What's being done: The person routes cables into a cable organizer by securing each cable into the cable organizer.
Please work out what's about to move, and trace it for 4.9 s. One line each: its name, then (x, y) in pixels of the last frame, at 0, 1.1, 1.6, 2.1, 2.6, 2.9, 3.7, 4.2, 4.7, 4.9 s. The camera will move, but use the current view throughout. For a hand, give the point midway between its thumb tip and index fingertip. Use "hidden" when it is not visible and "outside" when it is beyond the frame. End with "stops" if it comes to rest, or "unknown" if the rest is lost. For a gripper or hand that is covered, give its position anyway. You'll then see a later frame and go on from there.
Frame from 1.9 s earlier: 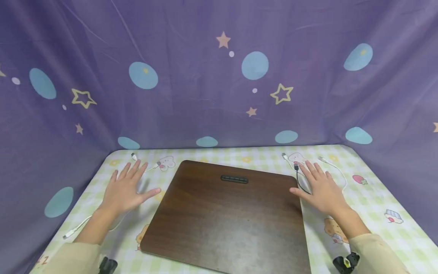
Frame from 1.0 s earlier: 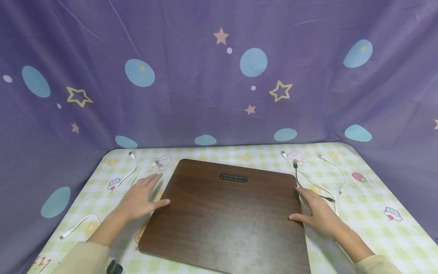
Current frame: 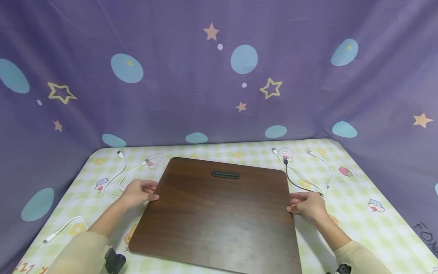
brown wooden board with cable organizer: (220, 210) (220, 198) stops
left hand: (153, 191) (149, 193) (148, 193) (147, 187) (148, 178) (147, 174) (141, 167) stops
right hand: (285, 203) (276, 181) (273, 179) (276, 177) (283, 175) (279, 174) (265, 175) (253, 177) (243, 179) (241, 180)

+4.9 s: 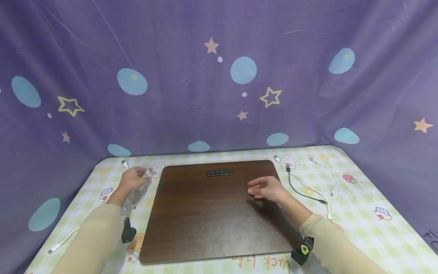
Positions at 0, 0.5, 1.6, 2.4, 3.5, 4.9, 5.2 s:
short white USB cable: (148, 173) (146, 173) (146, 173) (126, 188) (143, 188) (174, 178) (185, 180)
left hand: (143, 174) (142, 174) (139, 172) (139, 166) (147, 160) (171, 149) (179, 150)
right hand: (243, 188) (239, 191) (216, 189) (194, 187) (173, 193) (167, 194) (178, 195)

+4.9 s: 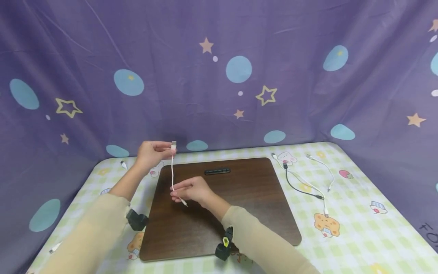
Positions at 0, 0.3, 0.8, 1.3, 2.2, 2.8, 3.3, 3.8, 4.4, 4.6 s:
short white USB cable: (172, 177) (183, 178) (195, 180) (206, 182) (208, 186) (209, 187) (208, 187) (206, 187) (205, 188) (205, 182)
left hand: (169, 148) (177, 149) (190, 152) (199, 155) (203, 162) (204, 164) (205, 164) (204, 165) (194, 163) (187, 162)
right hand: (166, 192) (177, 194) (191, 197) (201, 198) (205, 202) (206, 202) (205, 203) (203, 201) (202, 195) (199, 193)

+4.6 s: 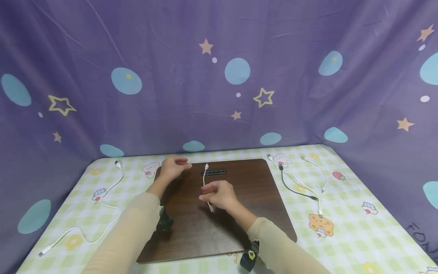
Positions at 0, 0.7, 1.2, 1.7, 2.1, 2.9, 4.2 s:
long white USB cable: (119, 209) (119, 209) (119, 209) (119, 209) (98, 192) (126, 223) (166, 229)
left hand: (184, 162) (158, 164) (131, 170) (118, 171) (114, 175) (132, 179) (159, 165)
right hand: (195, 194) (184, 194) (176, 197) (172, 198) (167, 198) (159, 198) (151, 207)

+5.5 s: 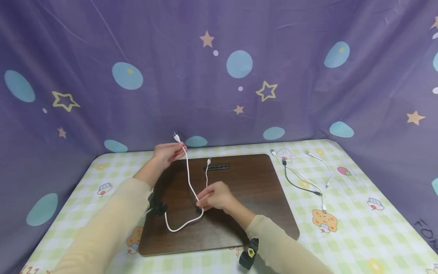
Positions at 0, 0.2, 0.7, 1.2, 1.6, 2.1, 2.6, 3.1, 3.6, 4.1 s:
long white USB cable: (201, 208) (205, 209) (209, 208) (213, 209) (218, 211) (222, 214) (223, 216) (222, 218) stops
left hand: (180, 143) (188, 144) (200, 145) (207, 147) (208, 151) (207, 157) (207, 159) stops
right hand: (192, 203) (195, 204) (199, 203) (202, 202) (210, 205) (215, 210) (216, 213) stops

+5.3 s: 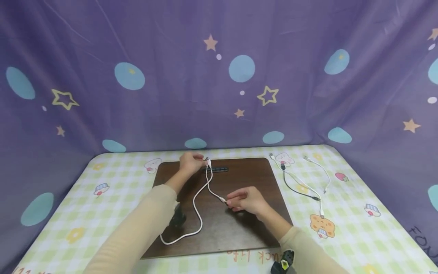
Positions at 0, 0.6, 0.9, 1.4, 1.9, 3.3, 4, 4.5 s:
short black USB cable: (293, 190) (293, 190) (293, 190) (293, 190) (293, 190) (290, 187) (283, 186) (279, 185)
left hand: (200, 160) (198, 165) (199, 167) (201, 169) (205, 170) (221, 174) (234, 175) (243, 177)
right hand: (222, 201) (238, 191) (247, 183) (265, 171) (277, 173) (276, 172) (273, 168) (269, 167)

